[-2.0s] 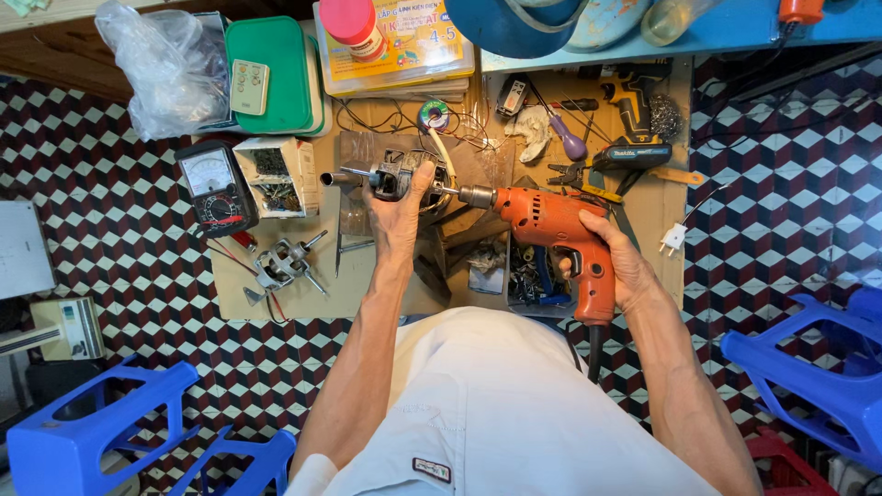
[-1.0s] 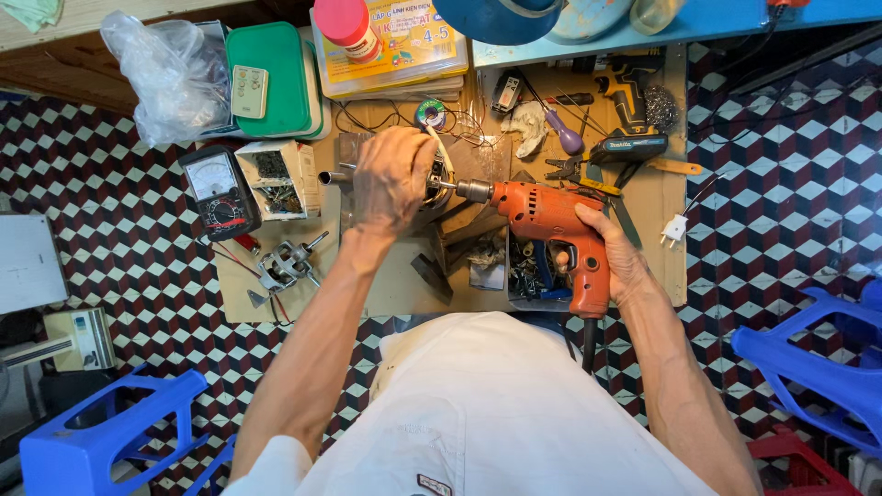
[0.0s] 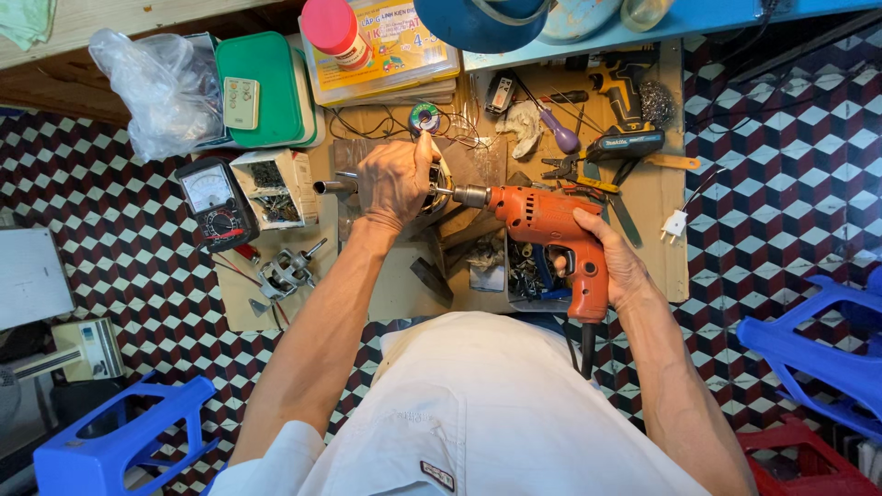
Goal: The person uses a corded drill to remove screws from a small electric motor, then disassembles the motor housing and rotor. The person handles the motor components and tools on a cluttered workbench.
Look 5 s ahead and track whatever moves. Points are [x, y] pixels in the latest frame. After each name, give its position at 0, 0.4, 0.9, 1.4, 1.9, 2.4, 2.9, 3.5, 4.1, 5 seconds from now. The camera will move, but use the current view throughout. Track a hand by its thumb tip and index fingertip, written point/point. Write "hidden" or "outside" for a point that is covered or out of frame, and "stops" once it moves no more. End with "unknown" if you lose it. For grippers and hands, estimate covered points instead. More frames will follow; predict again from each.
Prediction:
left hand: [425, 139]/[431, 161] [423, 142]/[431, 163] [425, 134]/[429, 162] [427, 138]/[435, 162] [425, 134]/[432, 161] [426, 140]/[436, 163] [428, 136]/[434, 162] [444, 183]/[434, 157] [441, 214]/[438, 145] [431, 227]/[438, 145]

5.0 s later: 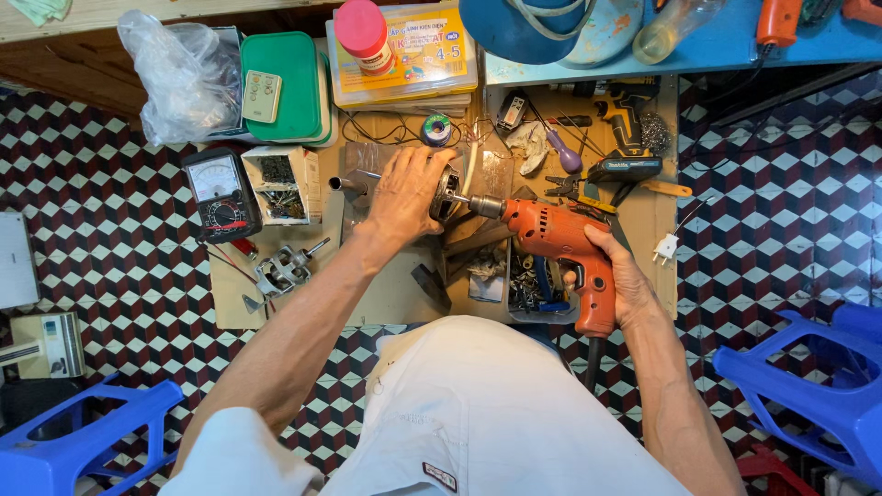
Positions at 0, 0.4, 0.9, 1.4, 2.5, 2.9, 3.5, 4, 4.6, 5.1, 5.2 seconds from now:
orange corded drill: [569, 240] [572, 240] [582, 230] [584, 228] [586, 222] [588, 216] stops
right hand: [587, 229]/[567, 232] [588, 229]/[570, 231] [604, 218]/[585, 216] [603, 218]/[583, 218] [607, 215]/[591, 211] [610, 209]/[593, 207] stops

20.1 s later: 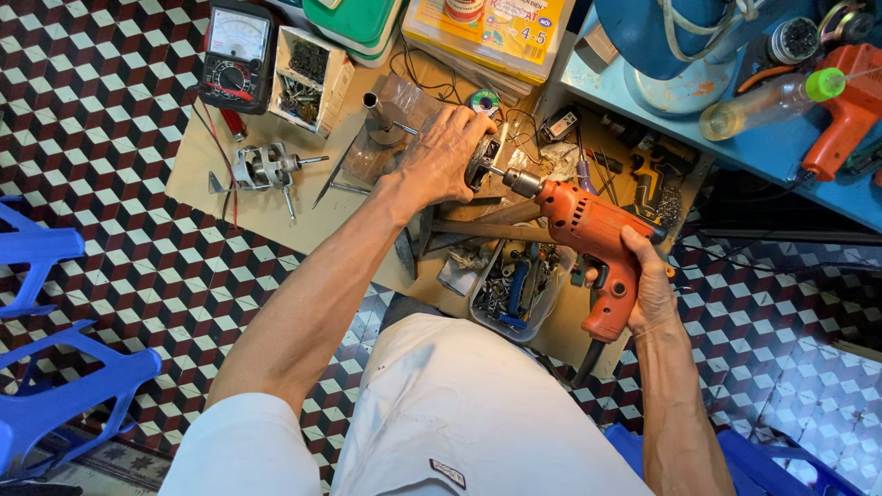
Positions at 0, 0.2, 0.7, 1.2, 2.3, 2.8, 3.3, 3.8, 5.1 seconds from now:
orange corded drill: [602, 230] [603, 231] [602, 231] [602, 231] [602, 234] [603, 243] [597, 239] [591, 238] [575, 288]
left hand: [469, 195]/[492, 130] [469, 195]/[491, 130] [468, 195]/[490, 131] [468, 196]/[491, 131] [471, 198]/[494, 124] [588, 271]/[568, 247] [571, 264]/[565, 233] [535, 154]/[552, 172] [397, 138]/[405, 143]
right hand: [626, 232]/[606, 224] [627, 233]/[608, 223] [627, 232]/[607, 224] [627, 232]/[608, 225] [628, 237]/[602, 226] [630, 242]/[606, 234] [623, 242]/[595, 233] [618, 237]/[597, 229] [595, 283]/[575, 282]

